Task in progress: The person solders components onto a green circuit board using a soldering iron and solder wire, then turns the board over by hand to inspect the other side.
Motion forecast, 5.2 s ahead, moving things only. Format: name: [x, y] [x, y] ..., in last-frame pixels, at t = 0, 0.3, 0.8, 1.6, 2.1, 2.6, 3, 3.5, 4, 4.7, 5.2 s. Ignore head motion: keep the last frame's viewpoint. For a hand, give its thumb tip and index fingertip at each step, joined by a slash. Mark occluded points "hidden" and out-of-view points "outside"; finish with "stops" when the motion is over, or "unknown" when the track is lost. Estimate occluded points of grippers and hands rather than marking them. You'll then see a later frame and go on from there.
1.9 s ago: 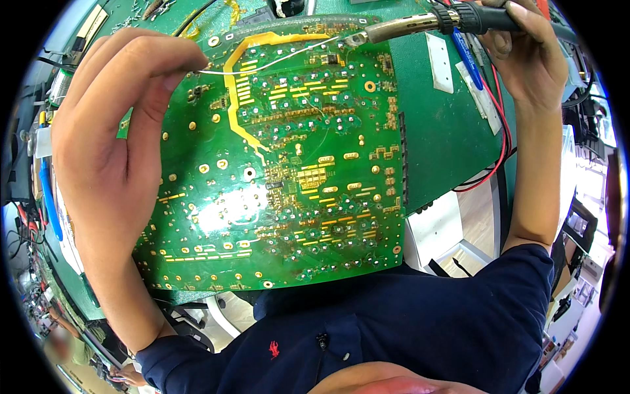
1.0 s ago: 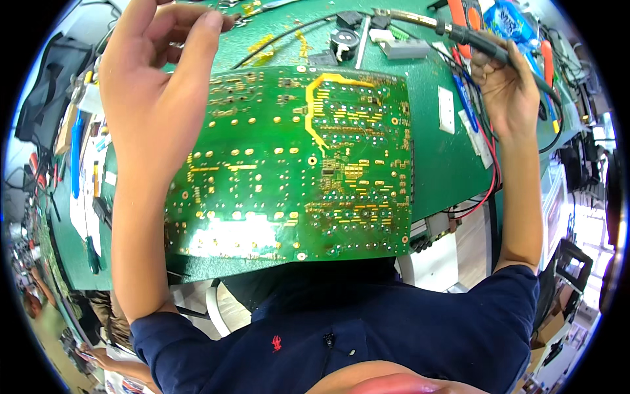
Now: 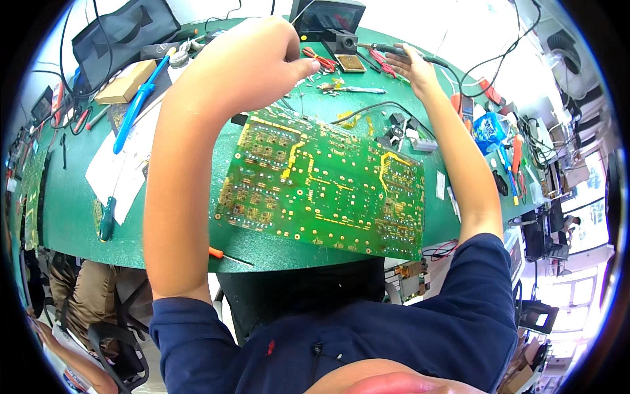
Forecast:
large green circuit board: [330, 187] [330, 187] [330, 187] [330, 187] [330, 187] [330, 187] [330, 174] [333, 160] [383, 146] [382, 173] [388, 180]
black-handled soldering iron: [394, 50] [378, 45] [365, 46] hidden hidden hidden hidden hidden hidden hidden hidden
thin silver solder wire: [303, 11] [282, 4] hidden hidden hidden hidden hidden hidden hidden hidden hidden
left hand: [307, 65]/[282, 61] [297, 59]/[271, 58] [269, 63]/[247, 69] [133, 49]/[126, 50] [114, 58]/[91, 58] [329, 253]/[328, 219] [307, 222]/[284, 180] [257, 150]/[217, 144] [282, 159]/[258, 145] [286, 186]/[261, 172] [287, 196]/[268, 180]
right hand: [405, 44]/[394, 45] [379, 38]/[374, 39] [362, 44]/[362, 45] [402, 62]/[378, 72] [553, 210]/[524, 193] [436, 210]/[437, 187] [414, 163]/[402, 163] [418, 151]/[414, 144] [486, 136]/[487, 119] [474, 176]/[482, 163] [480, 175]/[479, 162]

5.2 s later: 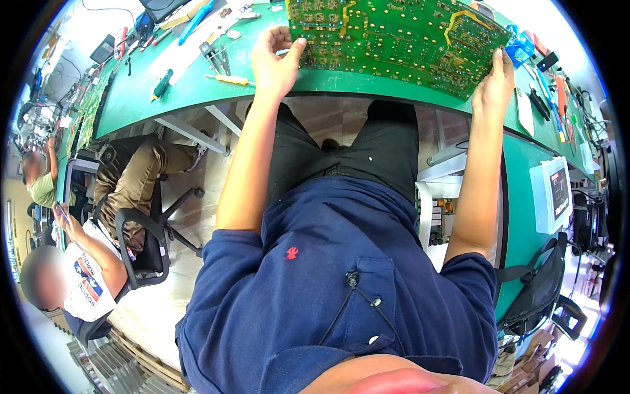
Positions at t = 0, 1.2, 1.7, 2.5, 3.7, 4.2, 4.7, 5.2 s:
large green circuit board: [399, 41] [393, 45] [381, 38] [376, 45] [388, 38] [392, 30] [394, 29] [395, 38]
left hand: [304, 41]/[291, 32] [307, 37]/[307, 31] [302, 38]/[299, 23] [294, 44]/[291, 26] [290, 40]/[290, 31] [295, 41]/[296, 33] [300, 40]/[299, 34] [281, 41]/[280, 37]
right hand: [495, 50]/[496, 44] [493, 44]/[503, 48] [498, 47]/[510, 46] [502, 54]/[514, 55] [505, 61]/[509, 56] [497, 59]/[499, 52] [495, 57]/[500, 52] [495, 61]/[502, 61]

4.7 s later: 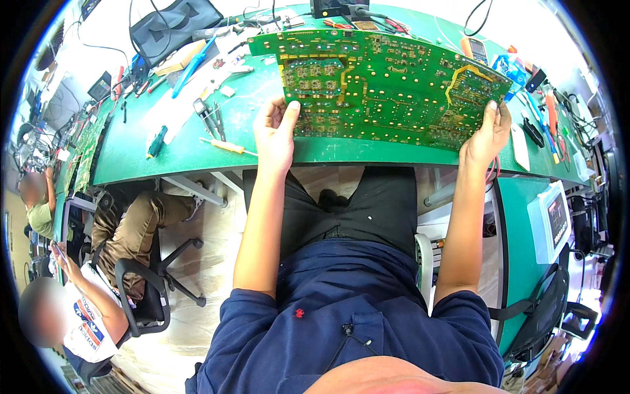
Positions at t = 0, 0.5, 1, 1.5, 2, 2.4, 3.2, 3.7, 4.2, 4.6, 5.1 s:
large green circuit board: [392, 87] [388, 98] [387, 103] [398, 156] [376, 190] [374, 205] [368, 195] [369, 184] [377, 181] [377, 183] [356, 140]
left hand: [296, 104]/[294, 96] [276, 104]/[274, 99] [287, 152]/[298, 132] [287, 163]/[365, 140] [353, 238]/[361, 213] [346, 244]/[350, 217] [349, 235]/[343, 211] [355, 231]/[353, 221] [365, 228]/[362, 217] [377, 237]/[374, 222] [341, 169]/[343, 169]
right hand: [492, 102]/[495, 94] [493, 110]/[499, 106] [506, 119]/[502, 114] [532, 179]/[526, 146] [499, 221]/[494, 184] [474, 230]/[472, 203] [443, 227]/[447, 204] [429, 224]/[436, 213] [439, 217]/[445, 207] [480, 225]/[465, 192] [463, 179]/[438, 183]

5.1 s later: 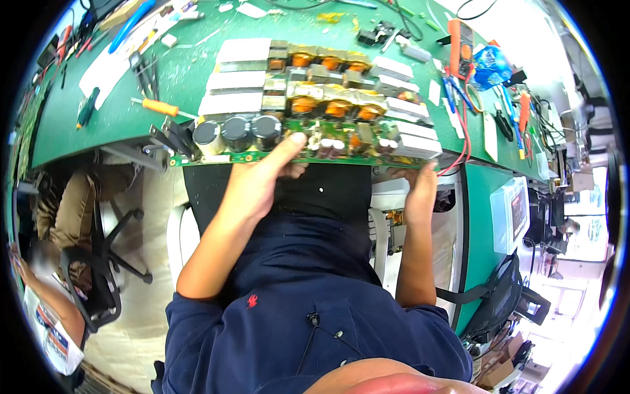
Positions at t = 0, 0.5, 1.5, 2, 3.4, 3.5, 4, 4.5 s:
large green circuit board: [315, 103] [311, 101] [317, 65] [314, 60] stops
left hand: [297, 137]/[298, 137] [274, 150]/[282, 150] [268, 88]/[285, 95] [274, 77]/[291, 83] [500, 62]/[480, 31] [530, 135]/[508, 81] [551, 178]/[541, 118] unknown
right hand: [433, 161]/[402, 160] [415, 150]/[374, 169] [415, 122]/[384, 142] [416, 114]/[399, 110] [484, 158]/[476, 66] [523, 124]/[507, 64] [545, 171]/[550, 117] [507, 108]/[529, 86]

